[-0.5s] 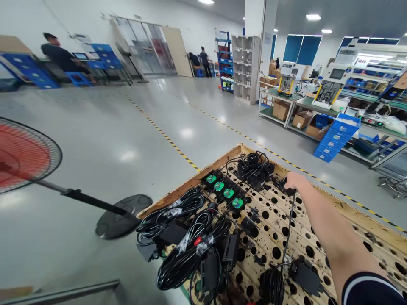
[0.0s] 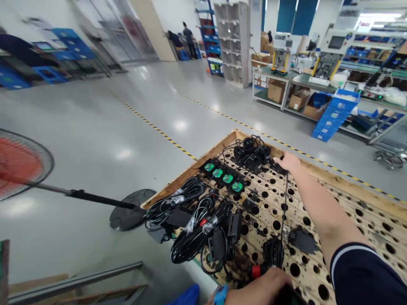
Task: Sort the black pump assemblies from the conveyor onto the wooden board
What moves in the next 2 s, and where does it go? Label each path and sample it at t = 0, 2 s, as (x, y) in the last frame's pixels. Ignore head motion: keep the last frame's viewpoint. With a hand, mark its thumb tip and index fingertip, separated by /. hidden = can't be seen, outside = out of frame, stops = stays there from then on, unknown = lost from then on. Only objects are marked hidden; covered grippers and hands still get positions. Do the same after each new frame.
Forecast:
right hand: (276, 158)/(285, 155) (283, 168)/(283, 158)

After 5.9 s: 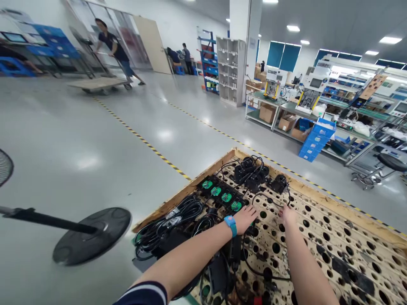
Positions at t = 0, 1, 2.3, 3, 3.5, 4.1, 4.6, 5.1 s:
black pump assembly with cable: (251, 230) (249, 214) (254, 224) (252, 237) (251, 231) (251, 229) stops
left hand: (246, 229)/(260, 213) (245, 227)/(257, 216) (240, 217)/(258, 207) (245, 220)/(256, 208) (251, 293)/(250, 263) (239, 295)/(241, 283) (238, 290)/(235, 285) (262, 286)/(255, 265)
right hand: (282, 197)/(279, 203) (276, 170)/(275, 169) (293, 292)/(298, 274) outside/(268, 296) outside outside outside (284, 283)/(289, 265)

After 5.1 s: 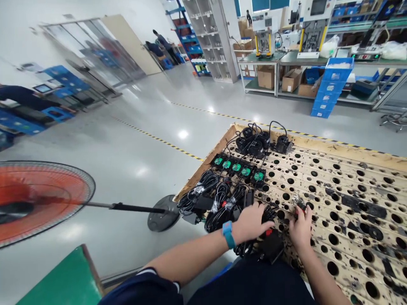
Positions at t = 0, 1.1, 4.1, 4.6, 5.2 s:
left hand: (271, 220)/(265, 208) (258, 211)/(256, 194) (256, 187)/(264, 168) (254, 185)/(265, 169) (249, 186)/(260, 169)

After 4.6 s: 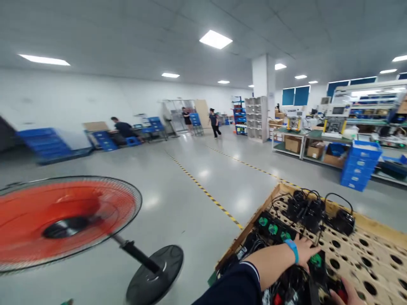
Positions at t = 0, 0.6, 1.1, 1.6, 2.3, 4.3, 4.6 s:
black pump assembly with cable: (317, 263) (317, 266) (325, 278) (324, 275) (324, 274) hidden hidden
left hand: (309, 270)/(321, 246) (307, 270)/(319, 245) outside outside outside unknown
right hand: (333, 285)/(336, 280) outside outside outside outside unknown

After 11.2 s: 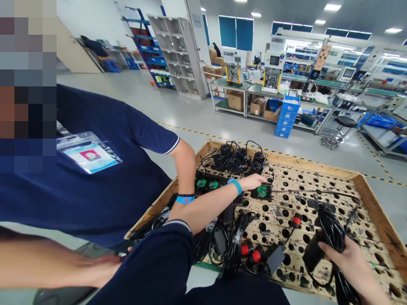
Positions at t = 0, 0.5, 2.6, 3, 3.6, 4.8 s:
black pump assembly with cable: (263, 191) (260, 203) (248, 197) (247, 196) (249, 198) (256, 205)
right hand: (320, 244)/(325, 246) (313, 283)/(307, 269) unknown

